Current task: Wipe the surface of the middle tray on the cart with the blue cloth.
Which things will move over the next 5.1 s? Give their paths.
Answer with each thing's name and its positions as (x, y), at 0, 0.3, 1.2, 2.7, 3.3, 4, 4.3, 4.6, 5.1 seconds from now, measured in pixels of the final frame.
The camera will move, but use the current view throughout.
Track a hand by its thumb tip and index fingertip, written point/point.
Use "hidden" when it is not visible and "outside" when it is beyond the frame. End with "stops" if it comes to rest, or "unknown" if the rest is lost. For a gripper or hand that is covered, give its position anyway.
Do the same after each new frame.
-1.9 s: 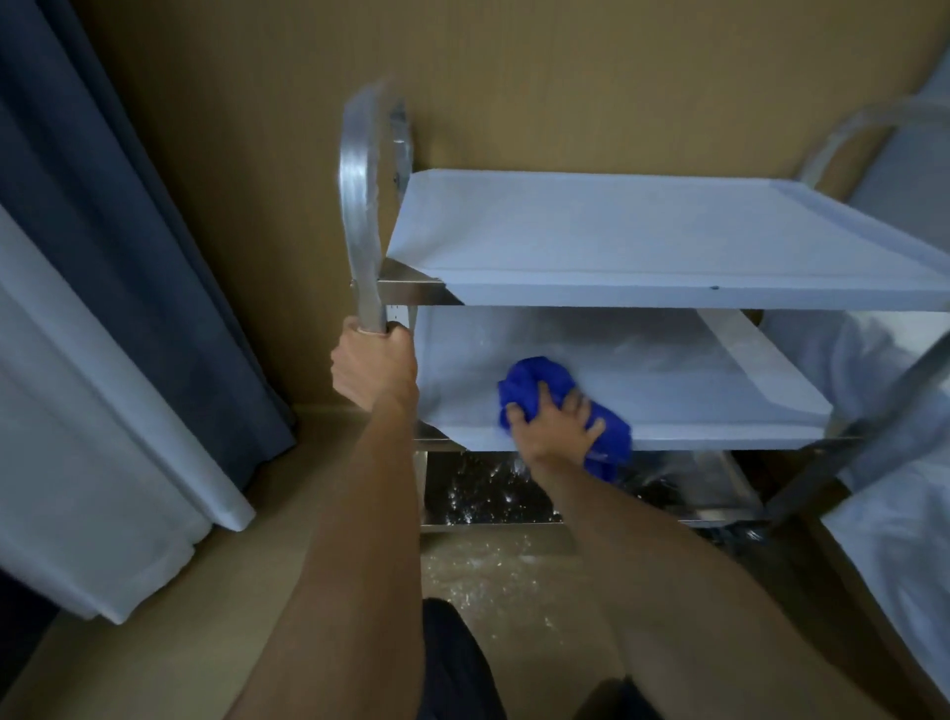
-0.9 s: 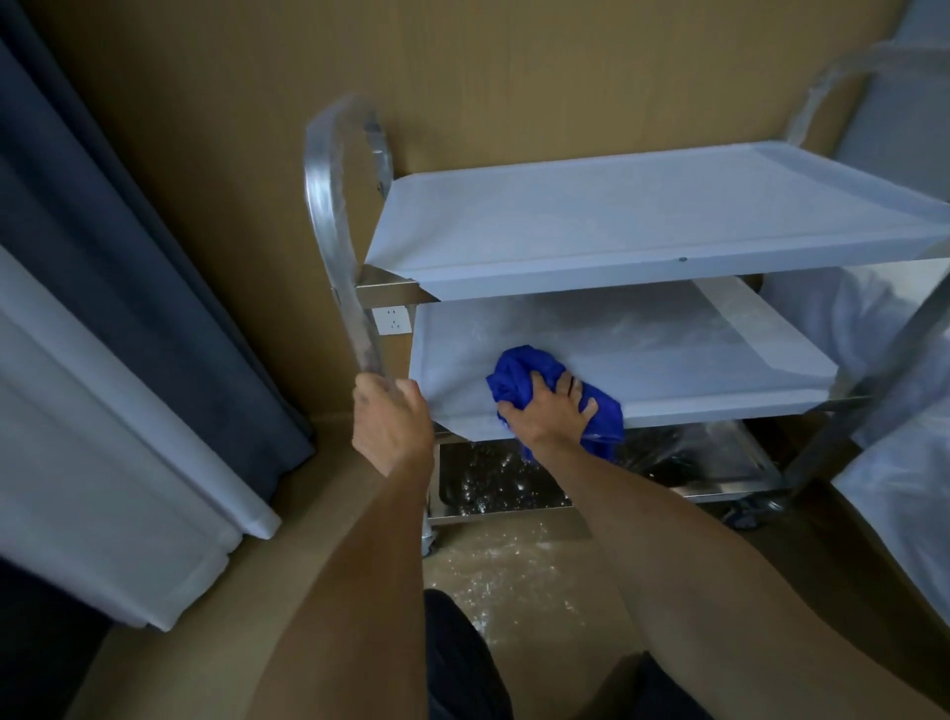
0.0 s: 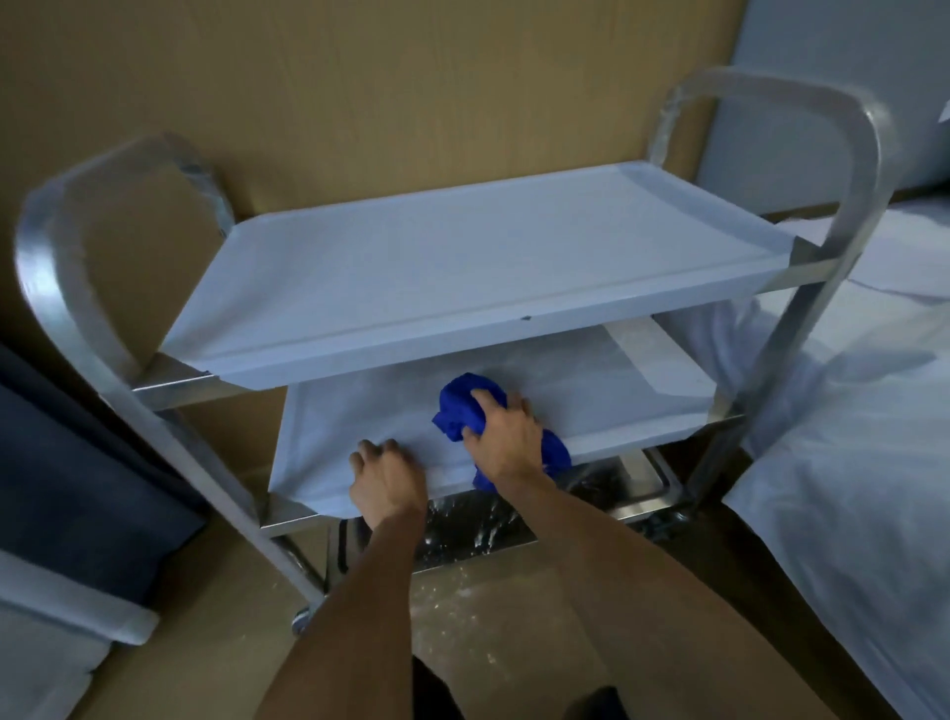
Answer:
blue cloth: (490, 425) (474, 439) (577, 411) (627, 405) (595, 418) (594, 417) (602, 424) (625, 410) (684, 414)
three-tier metal cart: (482, 341) (476, 342) (472, 331) (497, 325) (493, 325) (495, 329) (492, 330) (495, 327) (500, 333)
left hand: (397, 459)/(390, 458) (398, 464)/(394, 454) (421, 444)/(408, 446) (507, 421)/(502, 414) (484, 428)/(474, 423) (483, 433)/(483, 419) (484, 433)/(473, 421) (484, 435)/(475, 419) (482, 430)/(478, 414)
right hand: (469, 429)/(479, 393) (448, 451)/(463, 421) (540, 401)/(569, 384) (636, 414)/(644, 393) (586, 437)/(605, 406) (585, 490)/(601, 419) (582, 476)/(558, 394) (625, 456)/(610, 377) (655, 461)/(659, 382)

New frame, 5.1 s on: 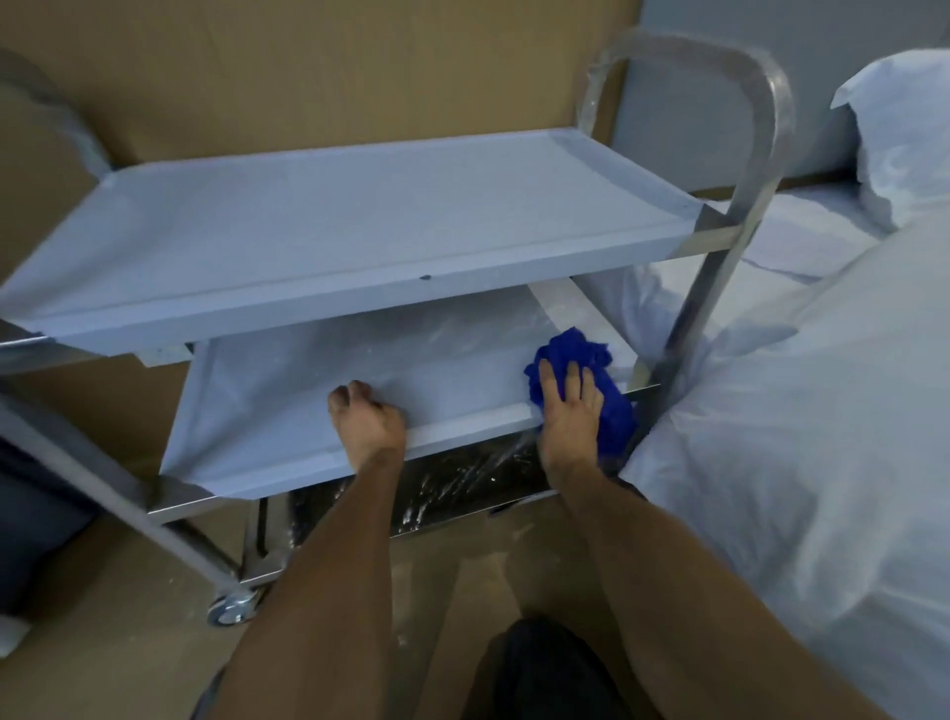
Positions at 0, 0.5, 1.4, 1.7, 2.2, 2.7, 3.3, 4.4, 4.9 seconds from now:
blue cloth: (580, 387) (467, 401) (274, 429) (522, 378) (629, 355) (329, 414) (492, 374) (496, 547) (430, 586)
three-tier metal cart: (393, 304) (411, 296) (400, 305) (404, 300) (408, 298) (418, 302) (413, 302) (435, 308) (435, 308)
left hand: (373, 408)/(371, 392) (174, 487)/(144, 486) (52, 469)/(53, 483) (58, 473)/(50, 488) (95, 472)/(76, 483) (91, 472)/(87, 485) (96, 476)/(83, 488) (385, 507)/(386, 499) unknown
right hand: (554, 436)/(556, 356) (457, 457)/(466, 383) (195, 504)/(206, 442) (518, 388)/(552, 370) (597, 365)/(613, 353) (168, 460)/(182, 421) (425, 390)/(434, 364) (516, 465)/(520, 444) unknown

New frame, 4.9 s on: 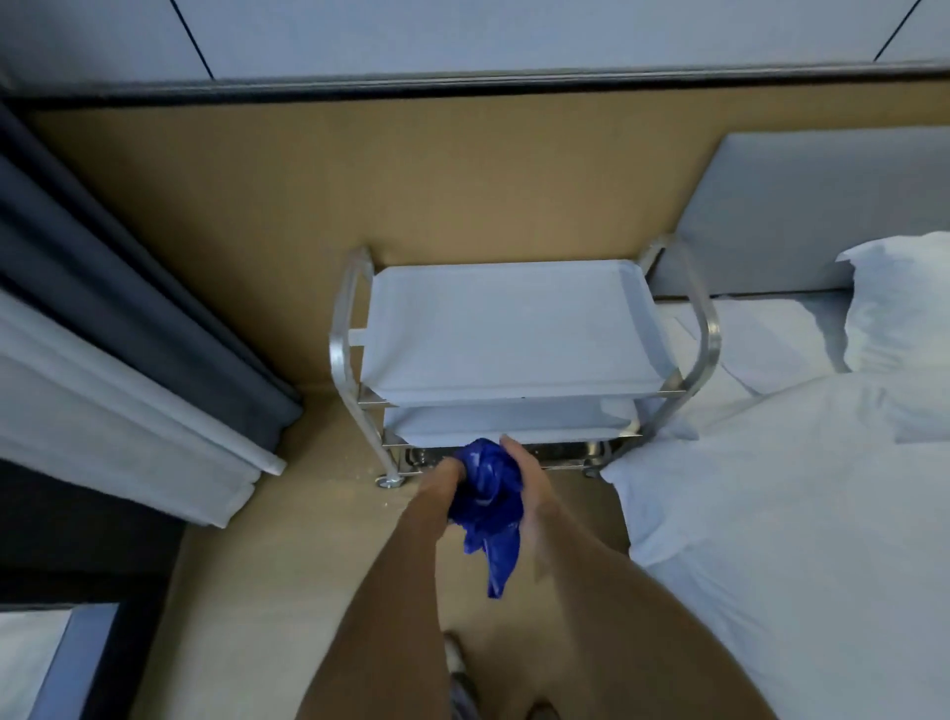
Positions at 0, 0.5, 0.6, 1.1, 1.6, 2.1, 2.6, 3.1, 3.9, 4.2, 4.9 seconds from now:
blue cloth: (488, 505) (412, 449) (408, 433) (425, 433) (499, 234) (489, 287) (531, 435) stops
three-tier metal cart: (515, 364) (515, 364) (515, 364) (515, 364) (515, 364) (515, 364) (518, 359) (517, 359) (504, 379) (495, 407) (490, 460)
left hand: (466, 477)/(474, 482) (389, 421)/(376, 410) (379, 402)/(367, 375) (404, 410)/(401, 394) (478, 252)/(477, 244) (434, 283)/(433, 283) (368, 249)/(369, 252) (350, 278)/(350, 273) (333, 360)/(333, 352) (330, 432)/(322, 425) (305, 539)/(301, 530)

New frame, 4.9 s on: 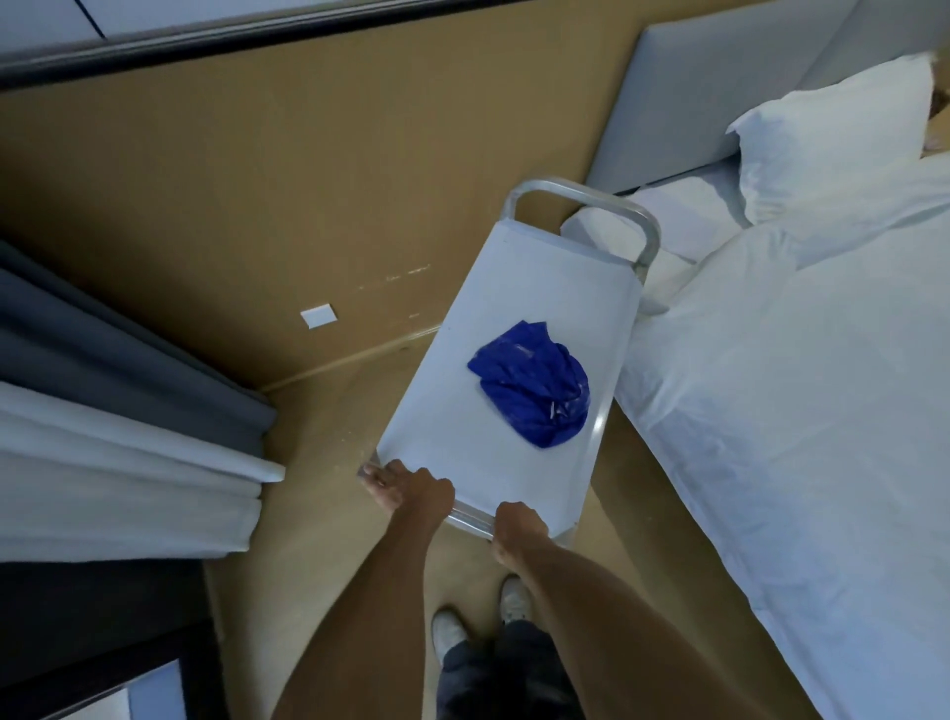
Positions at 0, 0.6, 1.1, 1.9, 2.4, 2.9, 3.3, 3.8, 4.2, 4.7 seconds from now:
blue cloth: (531, 383) (531, 383) (531, 383) (531, 383) (531, 383) (531, 383) (531, 383) (531, 383) (412, 253) (417, 252)
three-tier metal cart: (520, 379) (470, 388) (445, 401) (417, 396) (415, 395) (414, 348) (406, 324) stops
left hand: (430, 485)/(412, 484) (439, 560)/(439, 562) (524, 502)/(518, 497) (409, 510)/(401, 490) (401, 471)/(378, 428) (422, 402)/(396, 377) (429, 359)/(401, 340) (383, 302)/(380, 303) (391, 258)/(384, 263) (407, 258)/(413, 252)
right hand: (504, 535)/(502, 525) (525, 561)/(523, 546) (567, 479)/(569, 448) (509, 495)/(502, 461) (441, 459)/(458, 415) (460, 378)/(462, 341) (458, 333)/(455, 300) (442, 297)/(448, 285) (420, 260)/(431, 250) (418, 236)/(420, 261)

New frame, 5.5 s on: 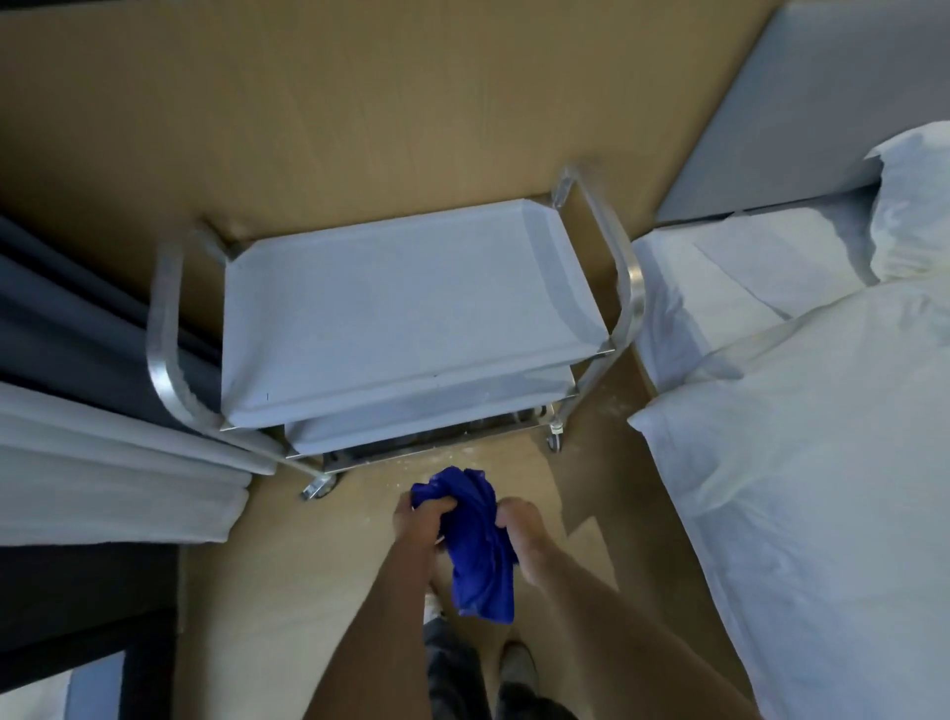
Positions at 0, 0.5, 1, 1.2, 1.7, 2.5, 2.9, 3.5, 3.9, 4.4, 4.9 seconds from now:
blue cloth: (473, 537) (444, 533) (454, 450) (439, 444) (438, 450) (535, 361) (498, 371) (569, 356) (415, 375) (483, 365) (531, 363)
three-tier metal cart: (411, 338) (411, 338) (411, 338) (411, 338) (411, 338) (411, 338) (407, 332) (412, 329) (426, 328) (427, 323) (444, 324)
left hand: (458, 502)/(439, 492) (424, 488)/(428, 500) (438, 447)/(440, 455) (424, 452)/(427, 462) (395, 460)/(400, 459) (425, 428)/(419, 419) (408, 430)/(406, 424) (421, 438)/(412, 424) (403, 436)/(400, 425) (378, 444)/(367, 443) (383, 446)/(374, 436)
right hand: (494, 519)/(490, 518) (443, 493)/(430, 504) (455, 444)/(450, 455) (441, 447)/(443, 457) (447, 448)/(446, 465) (530, 393)/(552, 372) (467, 401)/(476, 383) (552, 379)/(570, 361) (408, 422)/(413, 400) (480, 398)/(488, 379) (507, 397)/(523, 378)

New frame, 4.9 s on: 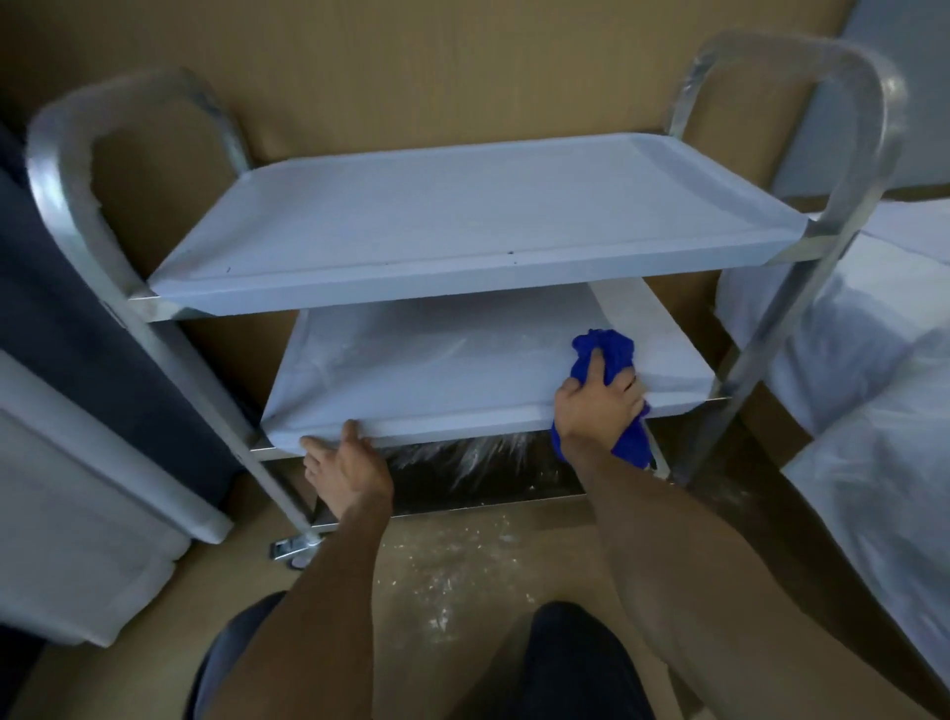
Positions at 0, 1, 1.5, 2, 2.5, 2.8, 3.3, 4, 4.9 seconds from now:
blue cloth: (603, 395) (351, 416) (280, 435) (387, 419) (318, 426) (475, 403) (311, 430) (461, 405) (642, 351)
three-tier metal cart: (482, 294) (451, 302) (444, 303) (458, 296) (465, 299) (475, 296) (463, 300) (482, 291) (498, 290)
left hand: (366, 448)/(355, 431) (196, 395)/(206, 428) (171, 407)/(199, 423) (199, 407)/(216, 415) (213, 409)/(219, 420) (220, 411)/(224, 417) (208, 412)/(213, 422) (348, 427)/(302, 440) (256, 424)/(247, 439)
right hand: (576, 385)/(601, 359) (343, 397)/(354, 368) (281, 424)/(289, 387) (364, 445)/(380, 372) (314, 459)/(312, 389) (443, 405)/(485, 366) (282, 424)/(280, 399) (439, 402)/(445, 378) (606, 324)/(622, 311)

